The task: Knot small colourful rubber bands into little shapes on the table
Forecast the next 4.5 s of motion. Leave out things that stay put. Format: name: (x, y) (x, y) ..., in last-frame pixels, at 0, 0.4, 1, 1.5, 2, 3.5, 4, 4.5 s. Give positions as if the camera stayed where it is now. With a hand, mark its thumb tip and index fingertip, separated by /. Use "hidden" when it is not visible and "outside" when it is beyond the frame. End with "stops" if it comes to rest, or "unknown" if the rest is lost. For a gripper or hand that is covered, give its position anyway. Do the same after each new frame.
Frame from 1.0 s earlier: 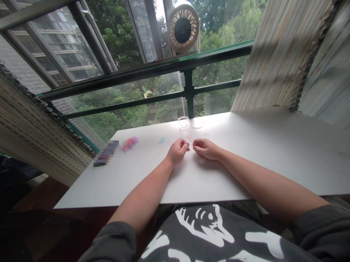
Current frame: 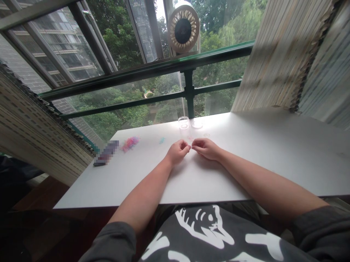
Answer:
left hand: (191, 147)/(188, 150) (190, 147)/(189, 148) (191, 149)/(191, 148) (183, 150)/(190, 145) (189, 148)/(190, 146) stops

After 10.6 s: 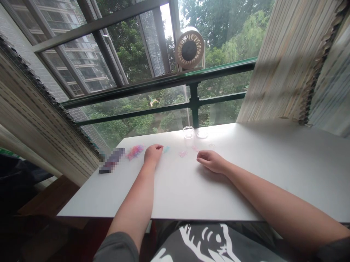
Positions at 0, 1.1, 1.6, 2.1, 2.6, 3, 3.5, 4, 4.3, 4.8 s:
small pink rubber band: hidden hidden hidden hidden hidden (137, 156) (141, 158) (146, 159) (177, 152) (193, 160)
left hand: (163, 150)/(164, 148) (161, 155)/(159, 150) (140, 160)/(139, 157) (145, 161)/(140, 158) (143, 160)/(137, 158) (137, 158)/(136, 156) (141, 161)/(140, 159) (147, 160)/(148, 162) (177, 152)/(177, 153) (193, 160)/(194, 163)

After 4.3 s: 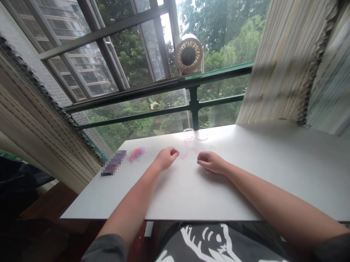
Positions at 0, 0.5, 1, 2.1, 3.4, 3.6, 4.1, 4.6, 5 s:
small pink rubber band: (178, 154) (194, 162) stops
left hand: (178, 154)/(178, 155) (194, 162)/(195, 164) stops

